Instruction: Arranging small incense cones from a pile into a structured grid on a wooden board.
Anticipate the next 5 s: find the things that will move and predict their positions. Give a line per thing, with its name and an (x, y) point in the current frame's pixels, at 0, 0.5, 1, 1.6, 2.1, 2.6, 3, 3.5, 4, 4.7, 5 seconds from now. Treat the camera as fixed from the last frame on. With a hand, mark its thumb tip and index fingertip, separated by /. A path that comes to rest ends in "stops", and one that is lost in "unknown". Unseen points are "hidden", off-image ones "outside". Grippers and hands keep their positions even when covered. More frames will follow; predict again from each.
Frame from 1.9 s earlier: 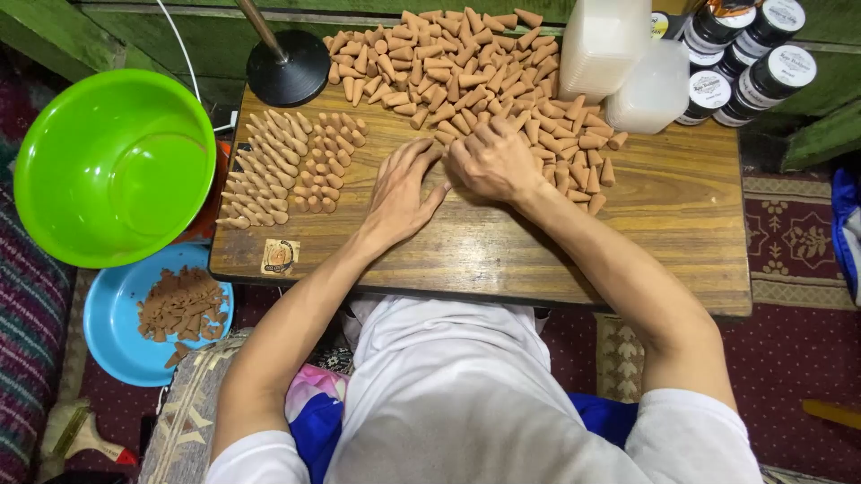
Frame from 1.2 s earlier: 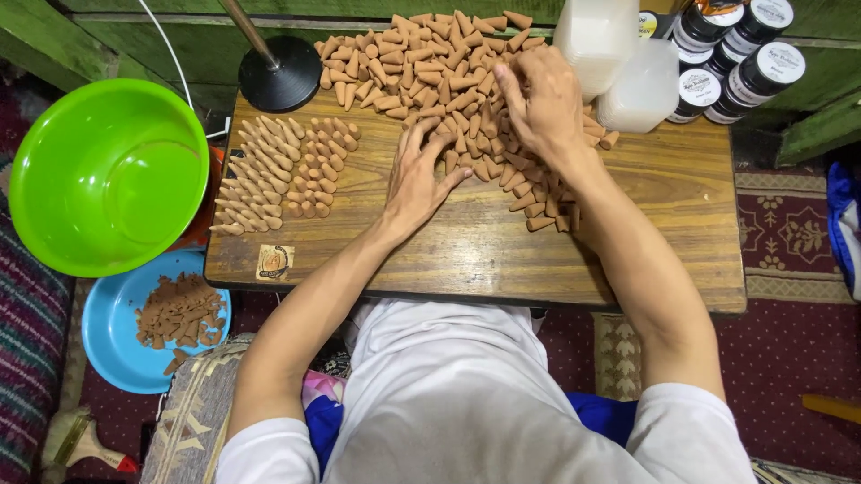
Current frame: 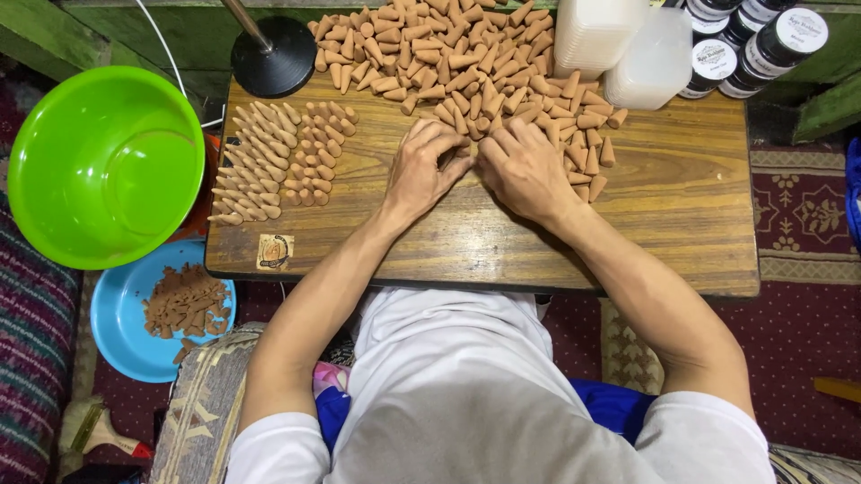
small brown incense cone: hidden hidden hidden hidden (408, 139) (385, 165) (369, 155) (357, 141) (360, 138) (354, 141) (353, 140)
left hand: (470, 161)/(464, 147) (456, 145)/(454, 121) (459, 150)/(456, 130) (446, 149)/(445, 137) (409, 149)/(408, 130) (392, 173)/(389, 152) (369, 166)/(362, 147) (367, 173)/(345, 142) (378, 175)/(351, 138) (368, 182)/(350, 148) (368, 180)/(355, 148)
right hand: (482, 159)/(493, 156) (524, 114)/(531, 111) (511, 121)/(515, 112) (512, 122)/(517, 105) (419, 156)/(415, 131) (440, 142)/(442, 137) (384, 160)/(372, 143) (364, 149)/(361, 135) stops

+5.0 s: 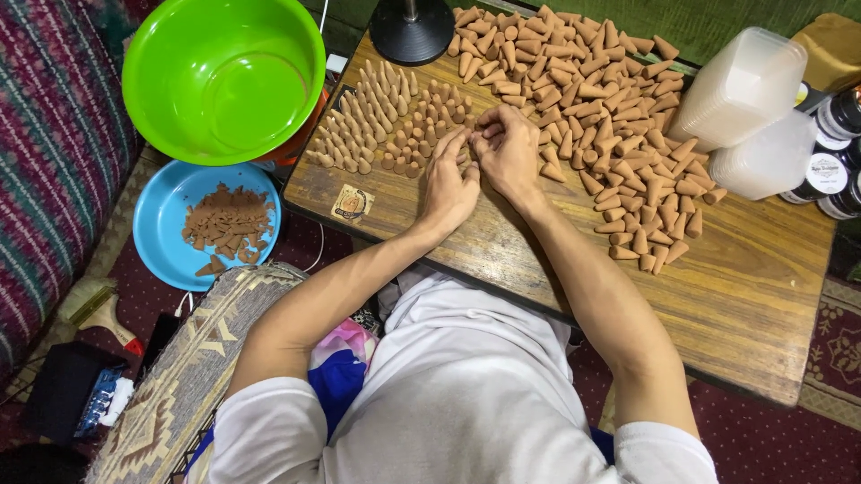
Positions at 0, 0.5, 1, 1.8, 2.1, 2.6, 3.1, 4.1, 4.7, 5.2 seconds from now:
small brown incense cone: hidden hidden hidden hidden (557, 174) (557, 174) (562, 173) (465, 148) (462, 147) (455, 140)
left hand: (472, 171)/(470, 137) (480, 185)/(475, 152) (477, 183)/(466, 148) (502, 180)/(497, 147) (541, 193)/(548, 150) (558, 186)/(564, 167) (555, 189)/(569, 159) (468, 195)/(468, 159) (469, 193)/(464, 158) (464, 192)/(457, 156)
right hand: (476, 138)/(480, 126) (470, 141)/(467, 131) (465, 136)/(462, 129) (506, 159)/(507, 151) (579, 177)/(589, 155) (580, 167)/(598, 143) (577, 172)/(587, 166) (468, 156)/(466, 142) stops

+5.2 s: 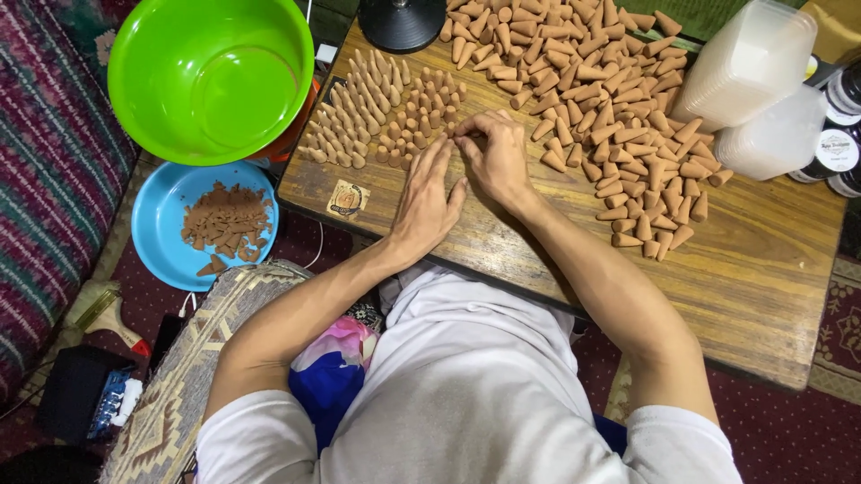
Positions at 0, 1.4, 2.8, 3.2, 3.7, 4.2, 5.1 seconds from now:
small brown incense cone: hidden hidden (608, 157) (582, 164) (473, 156) (455, 152) (438, 152)
left hand: (461, 183)/(453, 146) (484, 192)/(480, 151) (604, 162)/(616, 148) (571, 170)/(582, 156) (467, 192)/(464, 157) (460, 192)/(454, 162) (464, 205)/(443, 166)
right hand: (460, 143)/(458, 137) (488, 154)/(486, 151) (616, 163)/(618, 153) (578, 168)/(588, 155) (470, 164)/(471, 149) (459, 157)/(455, 142) (453, 160)/(443, 154)

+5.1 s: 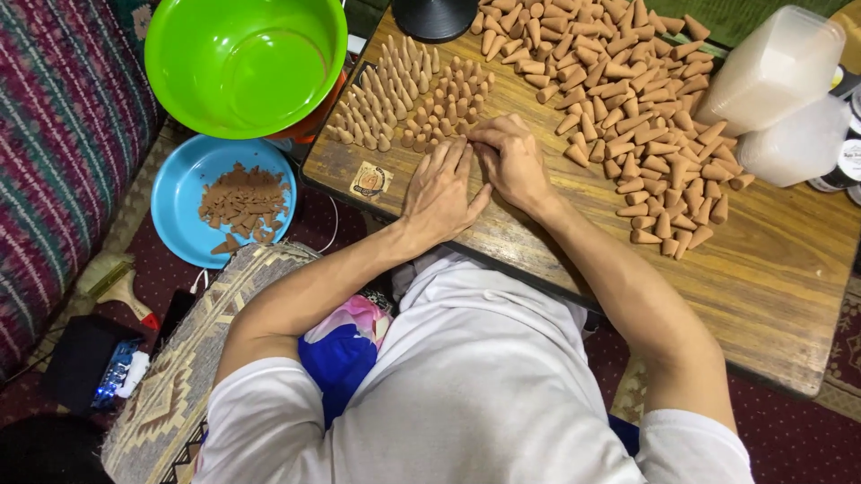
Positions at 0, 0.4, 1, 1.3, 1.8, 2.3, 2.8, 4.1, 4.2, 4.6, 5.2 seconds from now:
left hand: (490, 189)/(470, 150) (489, 191)/(470, 147) (513, 186)/(505, 155) (551, 182)/(555, 154) (613, 169)/(628, 145) (590, 183)/(604, 158) (628, 165)/(633, 155) (690, 227)/(703, 180) (694, 241)/(703, 190) (690, 233)/(694, 190) (688, 196)/(703, 172)
right hand: (480, 146)/(471, 140) (480, 144)/(470, 136) (512, 158)/(510, 153) (566, 167)/(572, 162) (625, 168)/(644, 153) (634, 186)/(652, 162) (700, 172)/(726, 150) (704, 193)/(709, 187) (703, 193)/(707, 188) (697, 195)/(696, 188) (702, 188)/(714, 178)

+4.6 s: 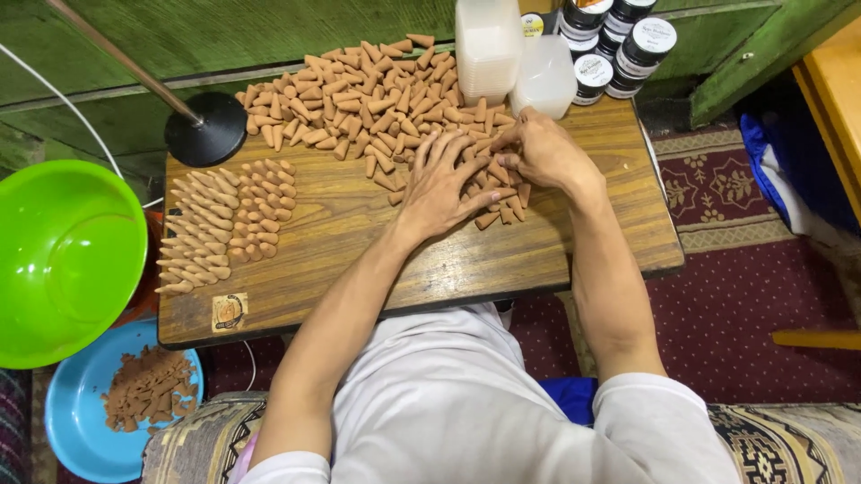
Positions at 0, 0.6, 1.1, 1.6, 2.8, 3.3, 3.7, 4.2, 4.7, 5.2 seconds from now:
small brown incense cone: hidden (480, 154) (425, 164) (316, 197) (301, 234) (309, 229) (302, 231) (291, 228) (284, 233) (278, 234)
left hand: (501, 199)/(487, 162) (480, 172)/(479, 147) (427, 171)/(428, 158) (322, 206)/(318, 194) (309, 245)/(305, 235) (319, 244)/(311, 234) (319, 244)/(308, 234) (324, 250)/(307, 237) (328, 250)/(301, 238) (327, 250)/(295, 239)
right hand: (498, 162)/(495, 156) (486, 160)/(490, 148) (428, 169)/(424, 148) (324, 208)/(318, 184) (309, 235)/(300, 224) (317, 235)/(320, 220) (313, 234)/(314, 227) (316, 228)/(306, 228) (311, 231)/(296, 230) (308, 232)/(295, 233)

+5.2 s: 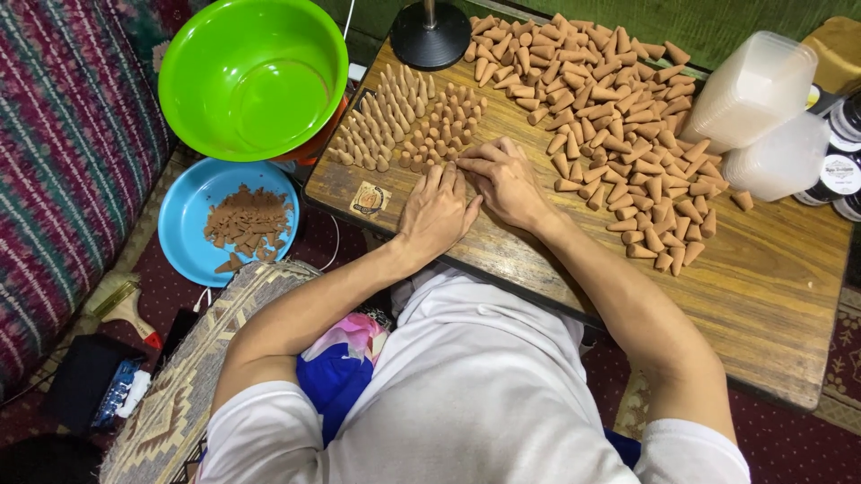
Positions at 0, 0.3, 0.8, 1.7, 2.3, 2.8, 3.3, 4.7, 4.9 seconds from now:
left hand: (480, 198)/(458, 173) (480, 199)/(457, 171) (479, 200)/(456, 172) (479, 200)/(456, 172) (480, 199)/(458, 175) (599, 329)/(606, 282) (676, 476)/outside (580, 106)/(577, 69) (596, 104)/(593, 64)
right hand: (474, 174)/(462, 168) (474, 174)/(462, 168) (473, 176)/(461, 168) (474, 177)/(461, 170) (474, 175)/(464, 170) (478, 180)/(475, 175) (475, 177)/(469, 168) (595, 105)/(618, 71) (601, 105)/(624, 78)

